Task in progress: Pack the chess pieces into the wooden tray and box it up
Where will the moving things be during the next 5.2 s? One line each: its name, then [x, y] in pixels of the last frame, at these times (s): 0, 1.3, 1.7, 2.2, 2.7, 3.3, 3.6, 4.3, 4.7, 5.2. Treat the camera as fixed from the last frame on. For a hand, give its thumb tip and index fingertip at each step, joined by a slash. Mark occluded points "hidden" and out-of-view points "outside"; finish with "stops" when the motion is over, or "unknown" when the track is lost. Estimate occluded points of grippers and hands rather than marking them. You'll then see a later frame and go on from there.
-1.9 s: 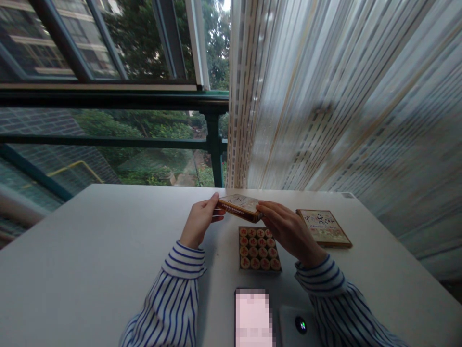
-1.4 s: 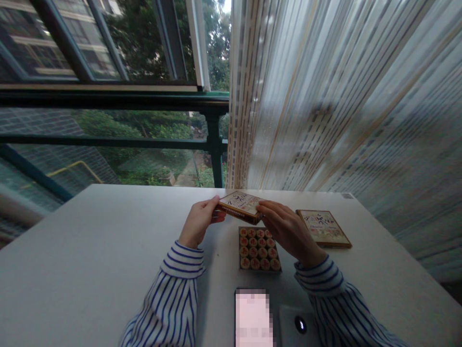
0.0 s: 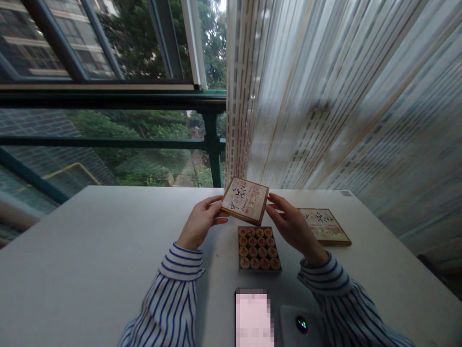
Chinese chess box lid: [245, 200] [248, 207] [247, 210] [247, 214] [248, 219] [248, 219] [247, 214] [249, 209] stops
left hand: [225, 204]/[226, 198] [238, 212]/[234, 206] [235, 212]/[234, 205] [234, 215]/[237, 206] [236, 220]/[244, 207] [235, 217]/[242, 203] [234, 212]/[229, 192] [234, 212]/[228, 188] [234, 210]/[232, 196] [232, 207]/[232, 192]
right hand: [269, 209]/[265, 195] [266, 215]/[270, 187] [265, 219]/[270, 190] [271, 212]/[269, 193] [265, 217]/[261, 199] [264, 217]/[259, 201] [266, 215]/[262, 199] [270, 211]/[269, 192] [270, 210]/[269, 191] [271, 214]/[270, 190]

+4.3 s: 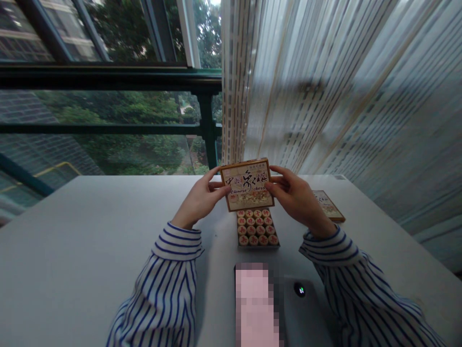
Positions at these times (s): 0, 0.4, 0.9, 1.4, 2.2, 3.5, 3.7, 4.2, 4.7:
Chinese chess box lid: [247, 185] [247, 184] [246, 182] [254, 185] [264, 194] [254, 210] [255, 210] [256, 216] [256, 219]
left hand: [232, 187]/[225, 167] [232, 185]/[229, 175] [230, 182]/[229, 170] [237, 185]/[237, 172] [246, 194]/[242, 177] [239, 237]/[231, 207] [240, 239]/[232, 209] [241, 240]/[236, 213] [243, 242]/[238, 215]
right hand: [268, 185]/[267, 168] [268, 184]/[267, 168] [269, 188]/[268, 166] [278, 210]/[282, 182] [286, 225]/[288, 200] [278, 238]/[275, 218] [277, 238]/[275, 218] [277, 239]/[274, 222] [277, 241]/[273, 227]

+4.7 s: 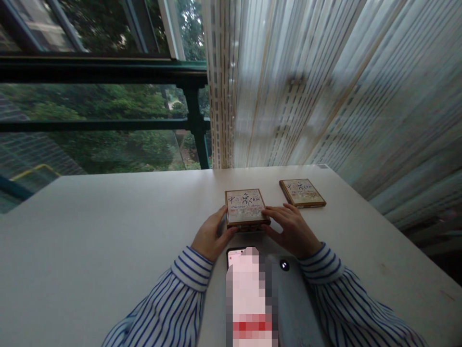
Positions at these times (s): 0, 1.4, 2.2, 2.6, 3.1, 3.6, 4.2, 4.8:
left hand: [234, 229]/[229, 205] [235, 232]/[233, 212] [235, 232]/[232, 213] [234, 232]/[233, 215] [234, 230]/[235, 217] [234, 231]/[235, 218] [234, 232]/[235, 218] [245, 218]/[239, 202]

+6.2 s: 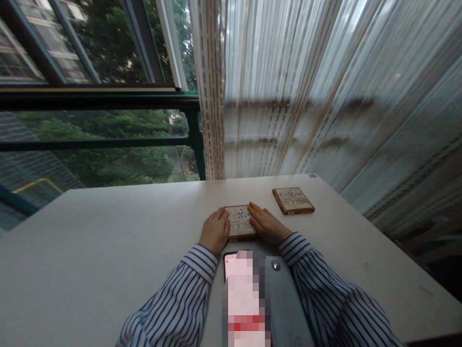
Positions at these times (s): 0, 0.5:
left hand: [229, 220]/[229, 211] [229, 219]/[228, 222]
right hand: [251, 219]/[247, 208] [253, 218]/[251, 216]

